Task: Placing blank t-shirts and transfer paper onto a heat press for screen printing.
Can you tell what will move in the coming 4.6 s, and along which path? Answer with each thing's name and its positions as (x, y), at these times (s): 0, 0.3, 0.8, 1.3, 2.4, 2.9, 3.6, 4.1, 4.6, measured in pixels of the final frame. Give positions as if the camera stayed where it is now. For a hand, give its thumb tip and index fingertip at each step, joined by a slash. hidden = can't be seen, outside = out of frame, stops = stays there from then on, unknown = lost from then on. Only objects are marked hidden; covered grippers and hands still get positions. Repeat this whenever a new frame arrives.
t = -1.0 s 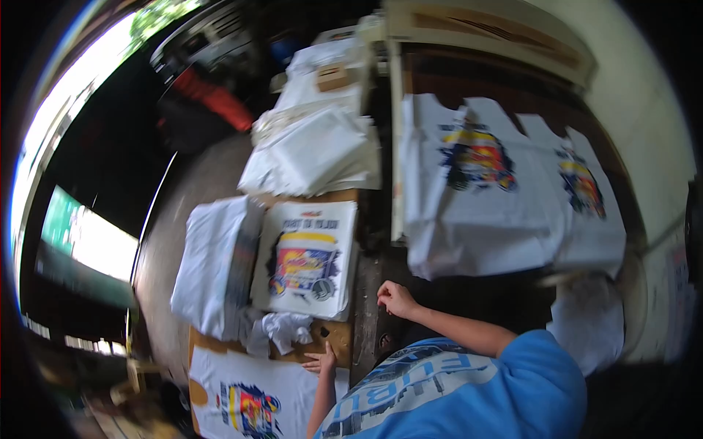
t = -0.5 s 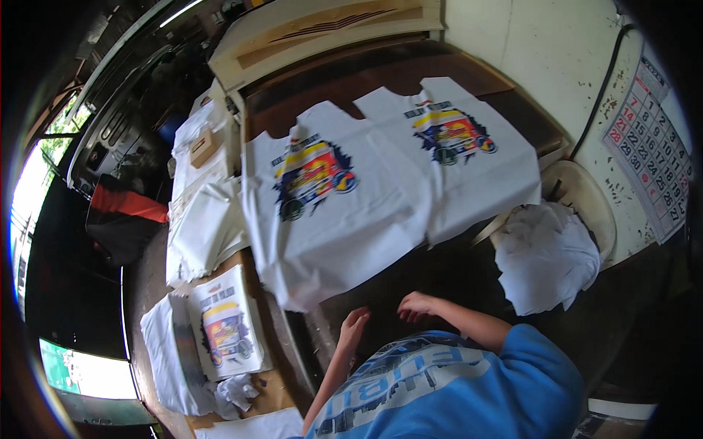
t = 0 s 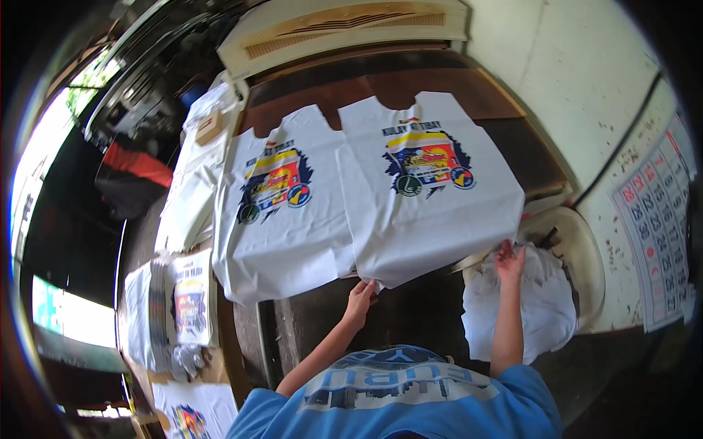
white printed t-shirt panel: (431, 187) (421, 188) (397, 220) (282, 74) (280, 212) (276, 226) (288, 232) (354, 333) (275, 432)
white printed t-shirt panel: (281, 206) (281, 206) (281, 206) (281, 206) hidden hidden hidden hidden (299, 428)
left hand: (374, 282)/(377, 278) (365, 285)/(372, 282) (290, 290)/(300, 290) (122, 165)/(128, 158) (237, 300)/(245, 300) (221, 306)/(227, 308) (242, 317)/(240, 314) (338, 411)/(339, 414) outside
right hand: (523, 246)/(506, 241) (516, 240)/(501, 238) (564, 217)/(555, 210) (471, 41)/(455, 38) (394, 232)/(395, 234) (404, 234)/(404, 238) (416, 267)/(420, 262) (459, 333)/(458, 331) (320, 313)/(317, 303)

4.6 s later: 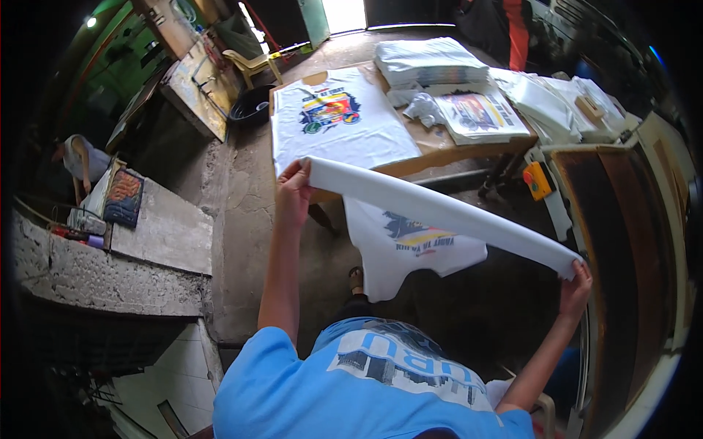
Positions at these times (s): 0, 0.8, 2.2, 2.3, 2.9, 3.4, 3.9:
white printed t-shirt panel: (423, 214) (310, 119) (332, 123) (332, 123) (330, 128) (328, 135) (333, 137)
white printed t-shirt panel: (412, 239) (245, 105) hidden hidden hidden hidden hidden
left hand: (306, 165)/(311, 161) (146, 128)/(152, 121) (276, 197)/(280, 200) (275, 196)/(278, 200) (280, 209)/(275, 212) (287, 222)/(285, 227) (321, 234)/(317, 233)
right hand: (578, 263)/(577, 258) (446, 2)/(438, 1) (420, 149)/(418, 153) (423, 149)/(422, 154) (419, 163)/(424, 164) (412, 242)/(413, 240) (379, 314)/(381, 313)

